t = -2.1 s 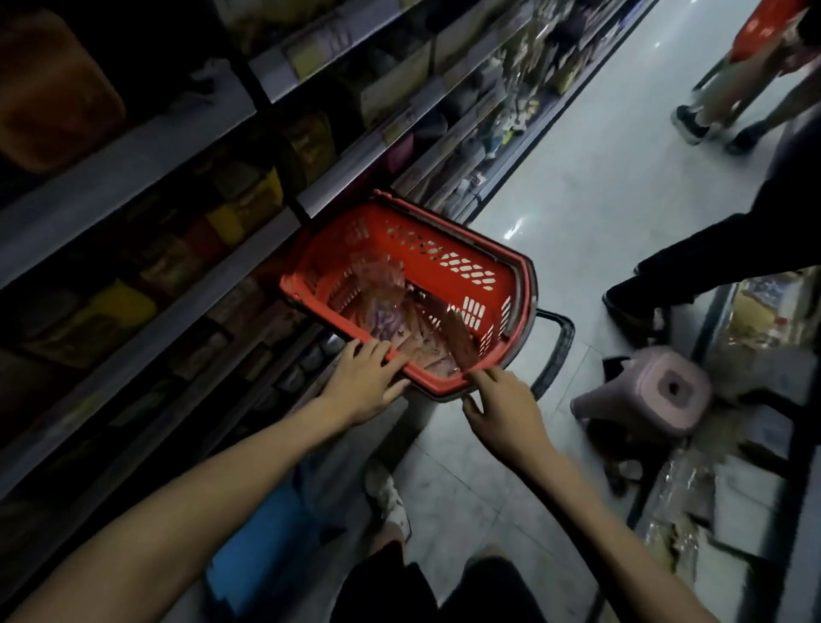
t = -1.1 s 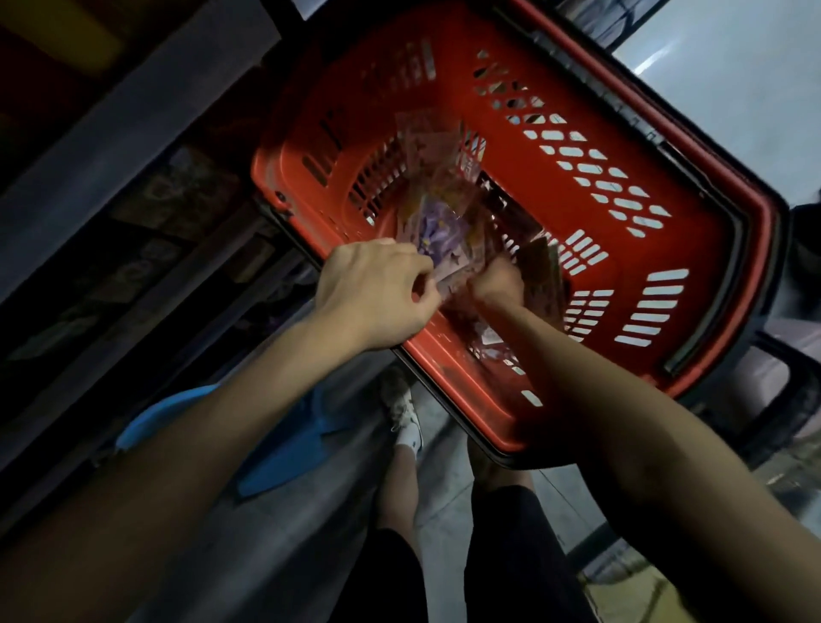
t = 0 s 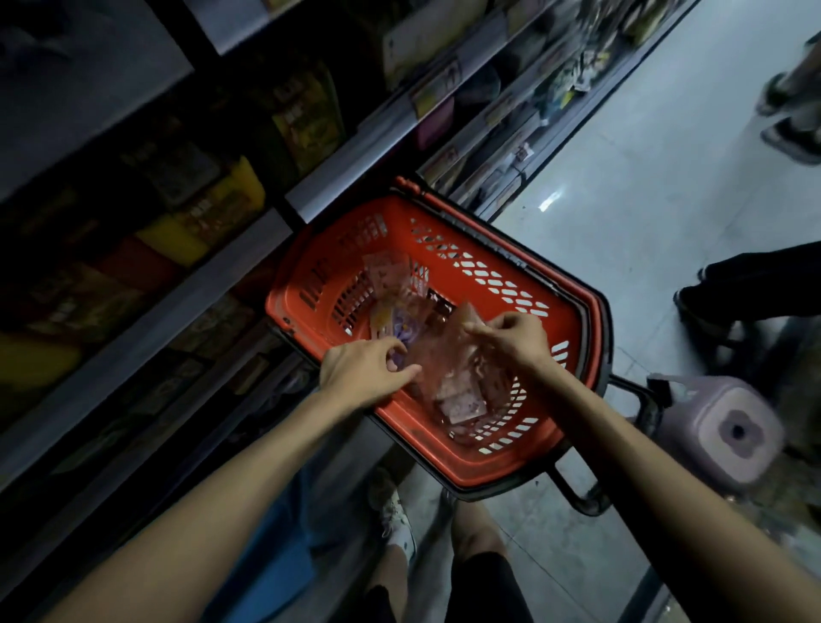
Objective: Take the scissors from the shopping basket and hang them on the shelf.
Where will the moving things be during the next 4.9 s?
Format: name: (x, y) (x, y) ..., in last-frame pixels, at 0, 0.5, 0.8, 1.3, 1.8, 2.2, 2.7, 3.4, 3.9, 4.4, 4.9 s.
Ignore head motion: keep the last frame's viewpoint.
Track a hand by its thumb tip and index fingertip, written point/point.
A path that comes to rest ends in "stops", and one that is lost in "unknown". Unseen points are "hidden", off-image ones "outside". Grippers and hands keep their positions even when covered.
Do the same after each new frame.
pink scissors pack: (449, 353) (446, 329) (376, 291) (379, 290) (386, 280) (394, 290) (471, 221) outside hidden hidden hidden
pink scissors pack: hidden hidden hidden (465, 382) (458, 372) (491, 365) (541, 263) hidden hidden hidden hidden
left hand: (423, 363)/(402, 348) (429, 337)/(434, 309) (382, 309)/(372, 313) (382, 312)/(373, 323) (381, 308)/(372, 310) (384, 309)/(392, 302) (474, 281)/(479, 244) outside unknown
right hand: (463, 324)/(483, 342) (475, 291)/(459, 329) (455, 349)/(457, 364) (470, 384)/(470, 383) (471, 365)/(473, 373) (497, 345)/(497, 346) (581, 219)/(595, 216) unknown

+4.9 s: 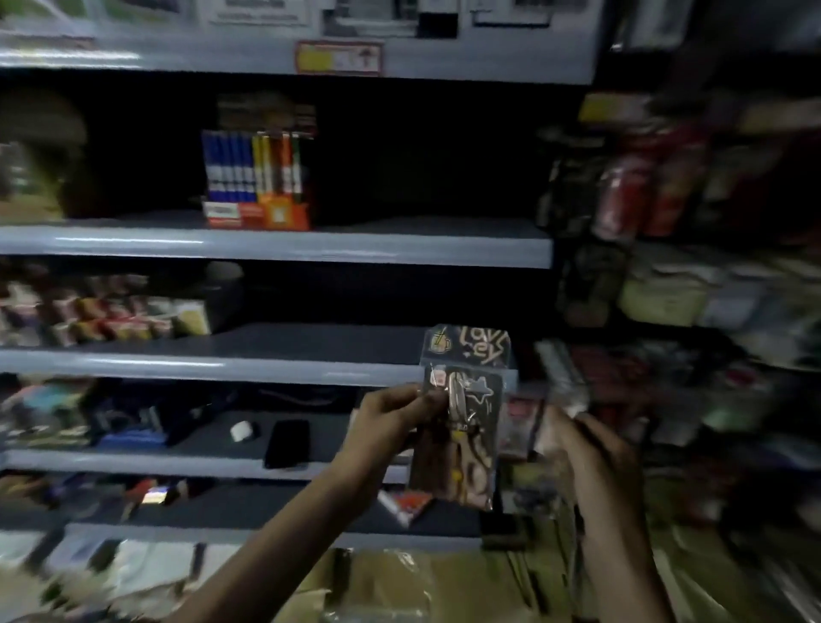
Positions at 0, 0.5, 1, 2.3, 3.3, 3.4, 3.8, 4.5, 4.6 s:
pink scissors pack: (462, 417) (625, 431) (719, 400) (679, 367) (656, 325) (662, 320) (646, 315) (641, 315) (630, 314)
pink scissors pack: (562, 495) (746, 609) outside (713, 420) (680, 373) (675, 372) (650, 371) (658, 372) (659, 372)
left hand: (436, 393)/(445, 415) (606, 399)/(613, 425) (687, 385)/(692, 407) (634, 316)/(628, 310) (647, 288)/(651, 273) (646, 289)/(651, 272) (639, 291)/(642, 272) (627, 315)/(630, 303) (608, 317)/(610, 309)
right hand: (550, 405)/(551, 443) (715, 493)/(784, 539) (778, 404)/(776, 402) (705, 343)/(698, 342) (671, 300)/(668, 304) (669, 297)/(665, 300) (652, 289)/(646, 294) (645, 291)/(646, 297) (645, 292)/(646, 299)

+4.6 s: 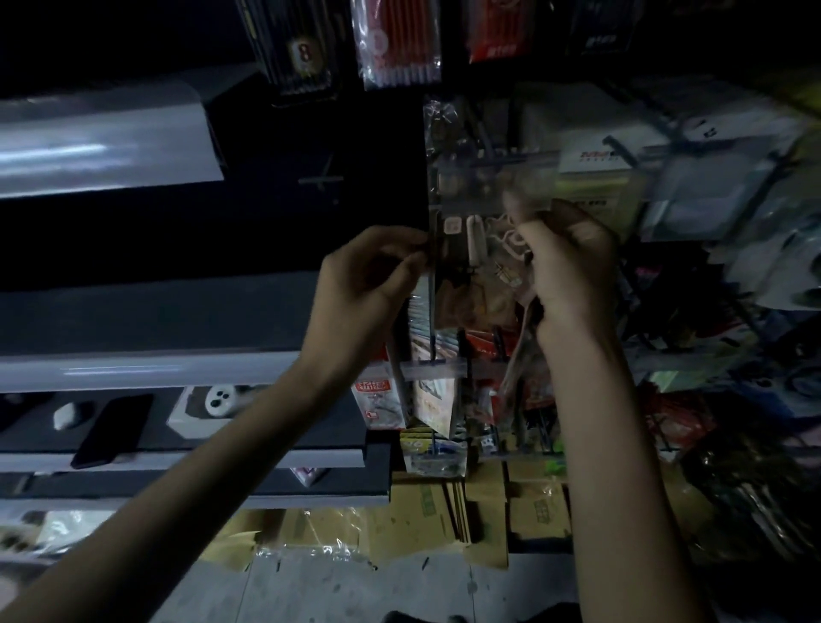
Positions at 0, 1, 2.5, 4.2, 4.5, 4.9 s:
pink scissors pack: (477, 247) (484, 249) (464, 196) (485, 166) stops
pink scissors pack: (517, 360) (555, 366) (503, 334) (511, 325) (513, 336) (548, 334)
left hand: (421, 263)/(427, 244) (466, 302)/(467, 310) (443, 294)/(442, 245) (474, 388)/(483, 383) (473, 403)/(481, 399) (456, 277)/(445, 244)
right hand: (508, 197)/(508, 214) (513, 298)/(518, 301) (470, 255)/(492, 230) (616, 259)/(563, 271) (557, 282)/(543, 282) (571, 283)/(570, 273)

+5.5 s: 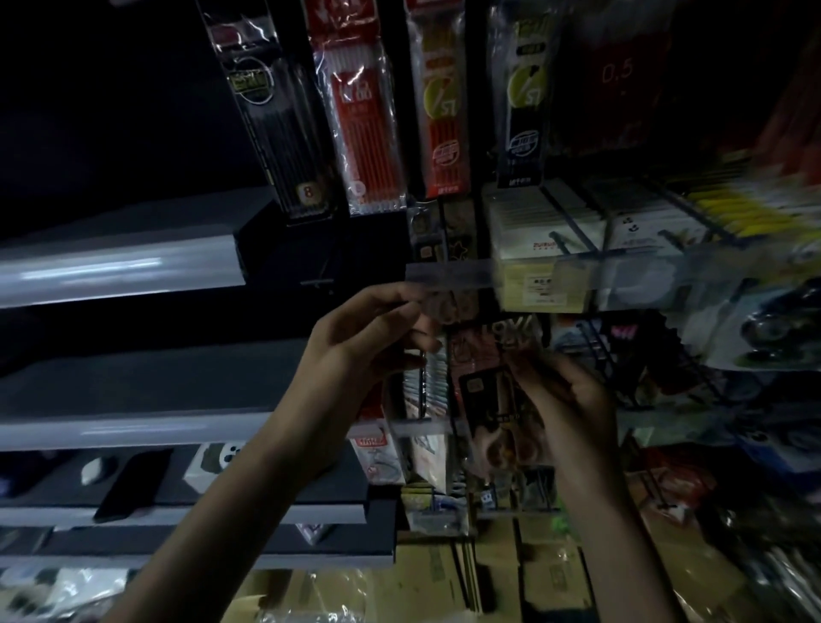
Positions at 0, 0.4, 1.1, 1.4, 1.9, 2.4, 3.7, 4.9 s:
pink scissors pack: (498, 405) (471, 376) (452, 341) (451, 330) (444, 330) (451, 323) (445, 278) (418, 281)
left hand: (408, 312)/(424, 301) (413, 299)/(422, 253) (404, 314)/(417, 254) (402, 319)/(420, 261) (409, 360)/(407, 345) (425, 371)/(425, 372) (425, 346)/(425, 322) (350, 409)/(353, 393)
right hand: (518, 358)/(515, 349) (492, 325)/(495, 318) (470, 283)/(471, 284) (470, 282)/(473, 285) (484, 305)/(484, 305) (470, 359)/(480, 360) (466, 327)/(472, 317) (381, 391)/(383, 375)

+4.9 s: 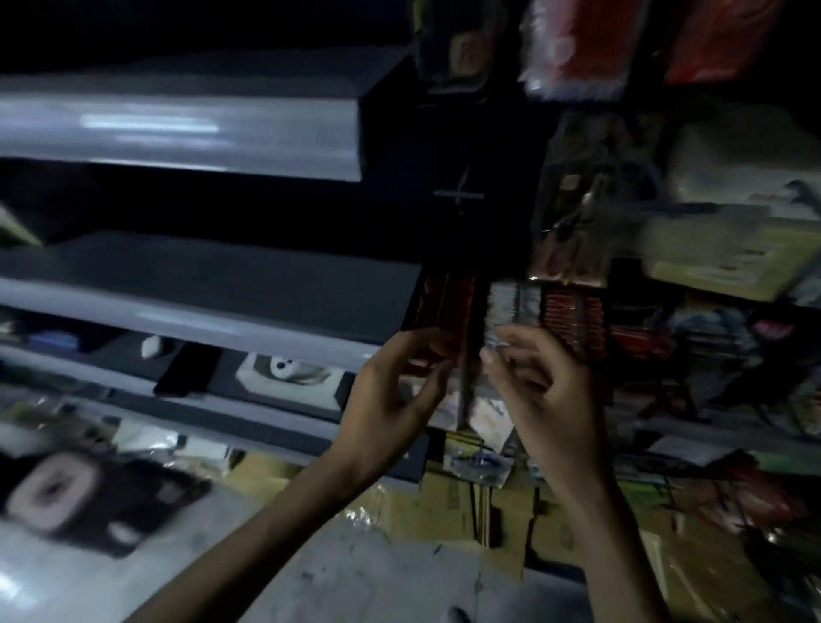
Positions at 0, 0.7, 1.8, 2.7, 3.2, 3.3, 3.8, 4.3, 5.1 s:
left hand: (443, 362)/(449, 343) outside outside outside outside outside outside outside outside
right hand: (488, 350)/(492, 330) outside outside outside outside outside outside outside outside

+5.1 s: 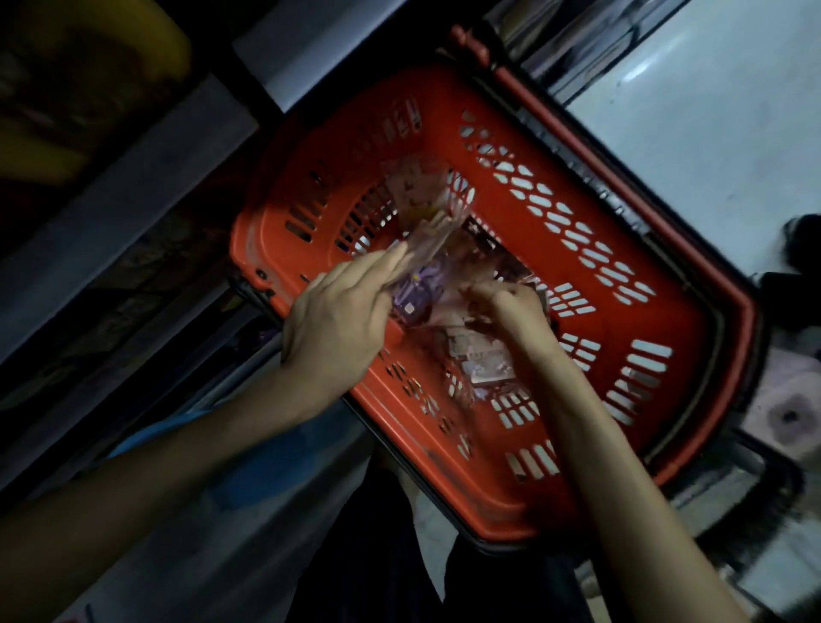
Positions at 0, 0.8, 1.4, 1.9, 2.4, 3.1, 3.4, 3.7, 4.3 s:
teal scissors pack: (426, 244) (662, 212) hidden hidden hidden hidden hidden hidden hidden
teal scissors pack: (464, 289) outside hidden hidden hidden hidden hidden hidden hidden
left hand: (381, 292)/(398, 244) (610, 251)/(769, 154) unknown
right hand: (461, 287)/(462, 301) outside unknown

